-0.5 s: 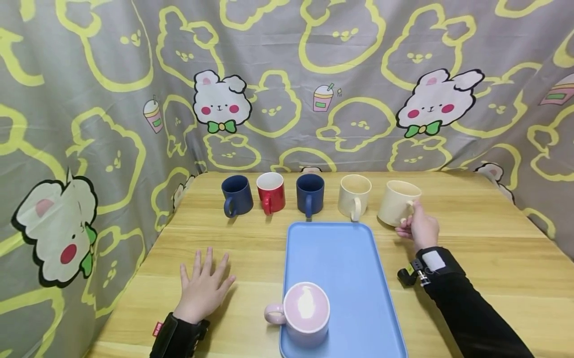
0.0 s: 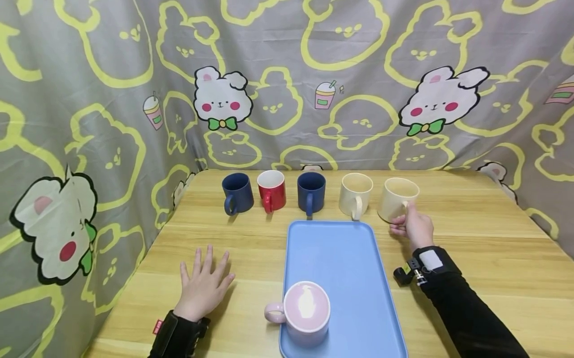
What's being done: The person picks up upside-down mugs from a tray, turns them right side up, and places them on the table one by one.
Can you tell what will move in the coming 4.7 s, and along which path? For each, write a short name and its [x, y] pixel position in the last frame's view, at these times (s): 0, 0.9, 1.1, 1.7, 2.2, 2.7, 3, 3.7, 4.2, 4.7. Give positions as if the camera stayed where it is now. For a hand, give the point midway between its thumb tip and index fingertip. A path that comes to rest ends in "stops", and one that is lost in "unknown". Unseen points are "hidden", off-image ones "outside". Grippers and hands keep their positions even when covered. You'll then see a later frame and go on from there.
pink mug: [306, 313] [306, 313] [306, 313] [306, 313] [313, 311] [310, 301] [320, 285] [332, 274] [322, 253] [347, 243]
right hand: [411, 209] [436, 226] [420, 250] [404, 280] [403, 278] [401, 259] [342, 265] [351, 260] [366, 261] [390, 257]

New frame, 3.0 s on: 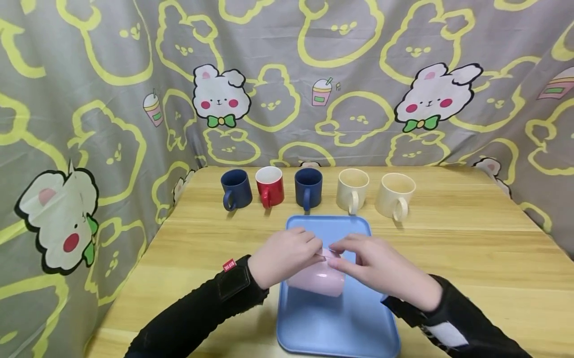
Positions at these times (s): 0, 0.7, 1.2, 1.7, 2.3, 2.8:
pink mug: [316, 276] [328, 266] [318, 246] [343, 237] [448, 196] [434, 202]
left hand: [326, 257] [330, 254] [319, 238] [297, 234] [236, 254] [239, 256]
right hand: [336, 256] [345, 251] [360, 253] [383, 248] [469, 211] [451, 211]

